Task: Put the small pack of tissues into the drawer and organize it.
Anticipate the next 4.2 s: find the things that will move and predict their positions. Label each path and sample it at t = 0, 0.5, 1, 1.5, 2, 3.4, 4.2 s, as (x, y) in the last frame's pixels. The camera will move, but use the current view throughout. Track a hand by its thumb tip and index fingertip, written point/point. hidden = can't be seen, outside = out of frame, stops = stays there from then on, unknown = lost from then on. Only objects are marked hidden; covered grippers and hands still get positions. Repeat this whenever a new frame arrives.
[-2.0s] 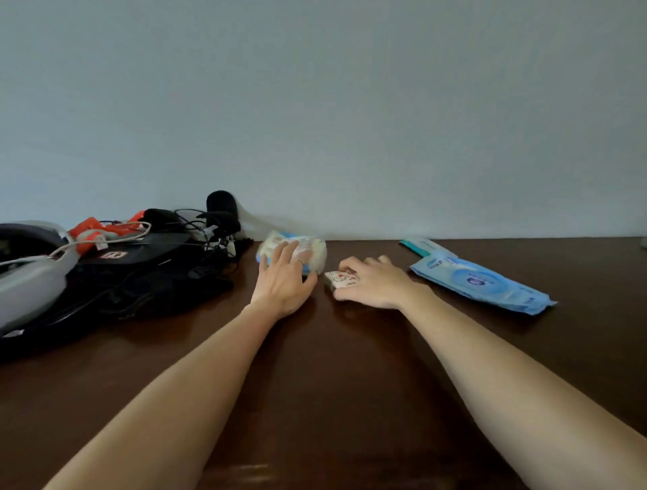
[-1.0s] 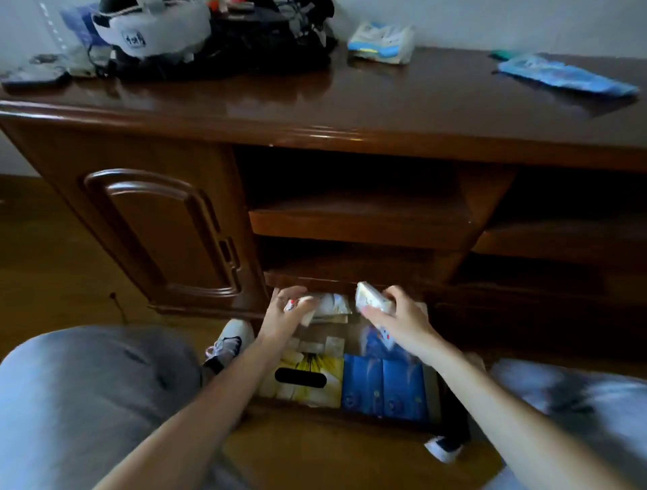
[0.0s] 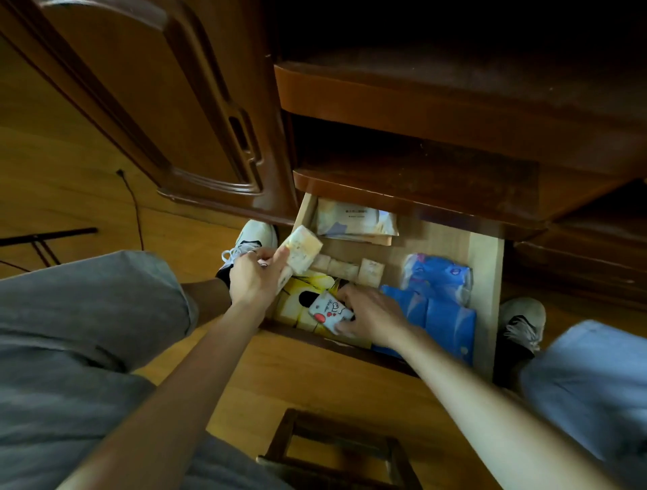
pale blue cartoon pocket tissue pack: (330, 311) (353, 240) (337, 243) (320, 245) (323, 240) stops
pale yellow pocket tissue pack: (300, 249) (286, 244) (285, 245) (287, 246) (332, 245) (353, 249) (353, 249)
pink cartoon pocket tissue pack: (279, 273) (272, 270) (271, 271) (272, 272) (303, 260) (329, 255) (381, 251)
left hand: (282, 244)/(279, 257) (268, 242)/(269, 256) (270, 242)/(269, 256) (270, 244)/(269, 256) (312, 241)/(308, 246) (323, 260)/(327, 235) (329, 257)/(331, 244)
right hand: (336, 325)/(339, 296) (365, 241)/(361, 228) (352, 239)/(353, 240) (331, 243)/(336, 241) (341, 243)/(338, 236) (390, 229)/(387, 231) (393, 250)/(390, 250)

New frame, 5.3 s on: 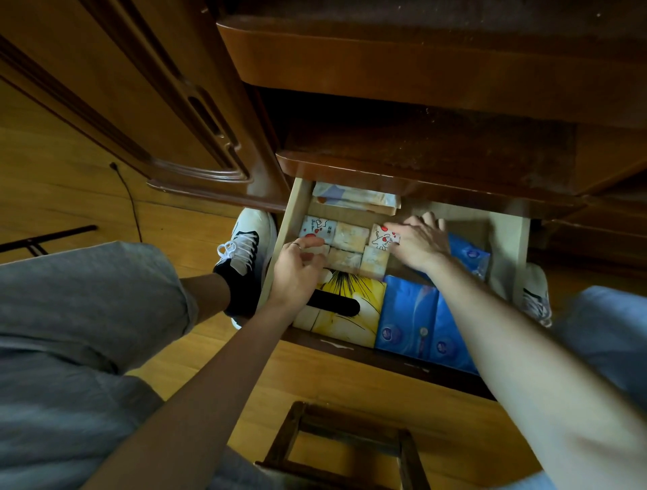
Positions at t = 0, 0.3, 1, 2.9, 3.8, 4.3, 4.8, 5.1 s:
flat white wipes pack: (355, 198) (355, 198) (355, 198) (363, 202) (349, 245) (345, 250) stops
blue and purple soft tissue pack: (464, 260) (464, 260) (447, 262) (459, 246) stops
left hand: (320, 252)/(322, 240) (320, 255)/(323, 243) (324, 296)/(324, 260) (303, 266)/(295, 235) (350, 240)/(354, 199) (353, 262)/(348, 219) (353, 262)/(353, 215) (358, 254)/(358, 212)
right hand: (388, 241)/(387, 221) (384, 239)/(388, 224) (435, 278)/(446, 243) (396, 198)/(400, 209) (374, 231)/(389, 240) (380, 234)/(381, 235) (410, 253)/(414, 220) (389, 238)/(395, 229)

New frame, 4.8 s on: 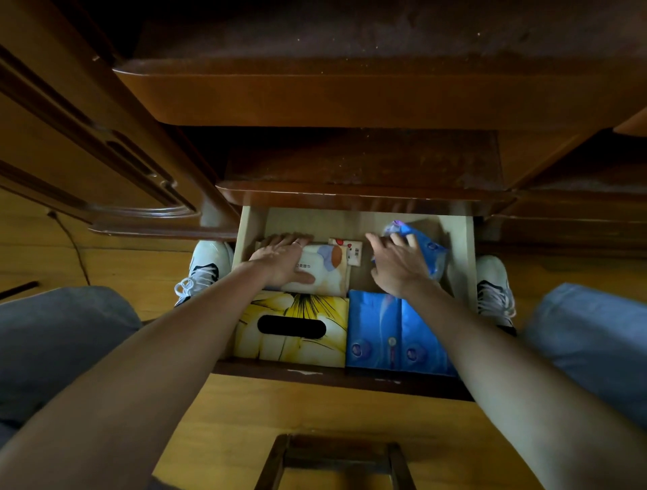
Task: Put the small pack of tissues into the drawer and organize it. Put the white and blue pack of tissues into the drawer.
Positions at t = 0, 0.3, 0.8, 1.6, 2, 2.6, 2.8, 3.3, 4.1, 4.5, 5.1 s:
blue and purple soft tissue pack: (420, 250) (420, 250) (416, 261) (406, 271) stops
white, blue and yellow tissue pack: hidden hidden hidden hidden hidden outside outside outside hidden hidden (261, 228)
left hand: (315, 281)/(309, 234) (318, 272)/(313, 231) (314, 262)/(307, 228) (306, 299)/(296, 268) (310, 297)/(297, 275) unknown
right hand: (369, 263)/(369, 230) (347, 252)/(353, 241) (374, 251)/(370, 217) (394, 281)/(386, 261) (399, 285)/(391, 259) unknown

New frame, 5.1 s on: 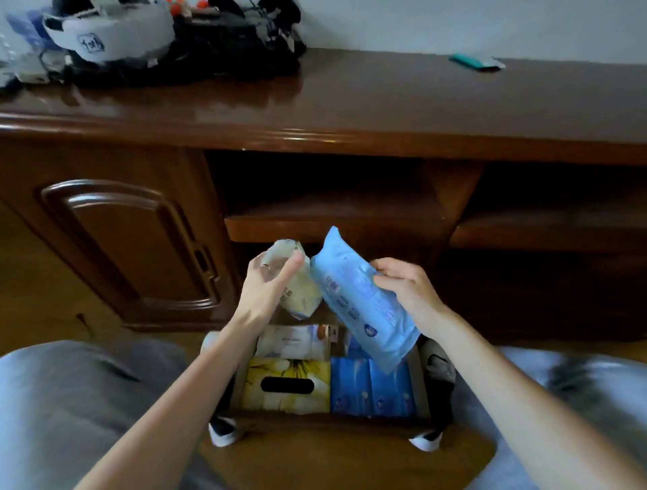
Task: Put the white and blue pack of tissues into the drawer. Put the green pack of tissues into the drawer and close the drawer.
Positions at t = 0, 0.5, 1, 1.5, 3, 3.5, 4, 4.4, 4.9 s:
white, blue and yellow tissue pack: (293, 277) (297, 303) (320, 329) (378, 340) (373, 342) stops
light blue wet wipes pack: (363, 299) (338, 353) (337, 370) (304, 337) (320, 312) (308, 310) (297, 307) (311, 306) (311, 306)
left hand: (302, 256)/(289, 259) (320, 331)/(305, 308) (315, 345)/(310, 348) (283, 323)/(280, 325) (270, 333)/(277, 324) (268, 337)/(273, 329) (261, 357)/(253, 331) (262, 360)/(253, 330) (300, 191)/(308, 178)
right hand: (374, 279)/(363, 269) (347, 340)/(336, 335) (327, 334)/(323, 330) (375, 328)/(366, 328) (338, 320)/(340, 319) unknown

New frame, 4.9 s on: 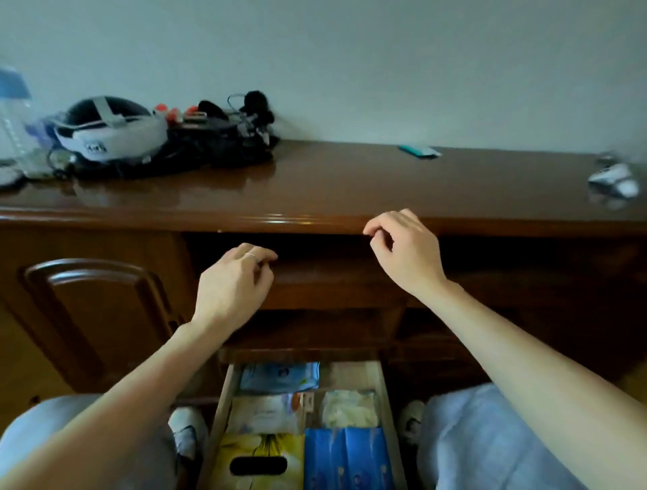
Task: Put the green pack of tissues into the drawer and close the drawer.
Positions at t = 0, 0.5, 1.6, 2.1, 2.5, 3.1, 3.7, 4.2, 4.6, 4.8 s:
green and white tissue pack: (420, 152) (420, 152) (388, 155) (383, 214) (326, 324) (329, 393) (262, 408) stops
left hand: (266, 266)/(274, 254) (345, 171)/(351, 170) (376, 166)/(378, 141) (366, 235)/(372, 204) (305, 318)/(292, 292) (247, 411)/(245, 410) (244, 447)/(247, 407) (273, 453)/(270, 407) (304, 474)/(296, 432) outside/(278, 483)
right hand: (380, 230)/(367, 228) (409, 193)/(403, 203) (393, 170)/(392, 166) (388, 234)/(384, 209) (368, 308)/(355, 290) (341, 394)/(344, 398) (270, 411)/(289, 416) (298, 409)/(304, 417) outside/(362, 489) outside/(366, 486)

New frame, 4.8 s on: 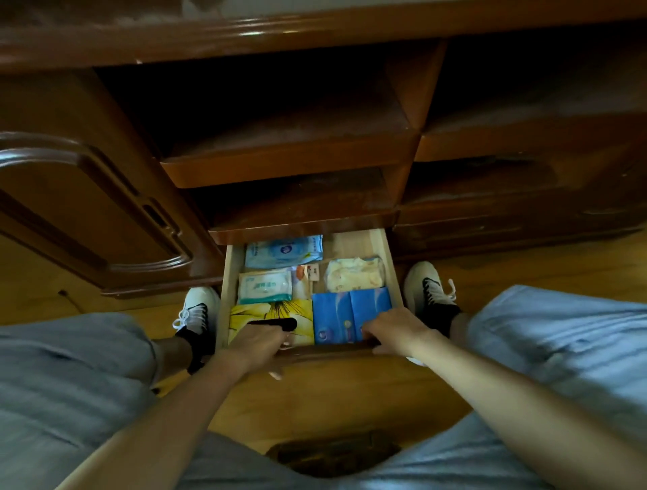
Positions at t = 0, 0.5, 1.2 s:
wooden drawer: (312, 295) (312, 282) (313, 243)
left hand: (282, 374)/(288, 340) (273, 336)/(281, 325) (275, 249)/(269, 200)
right hand: (373, 349)/(370, 336) (373, 326)/(372, 316) (359, 244)/(351, 197)

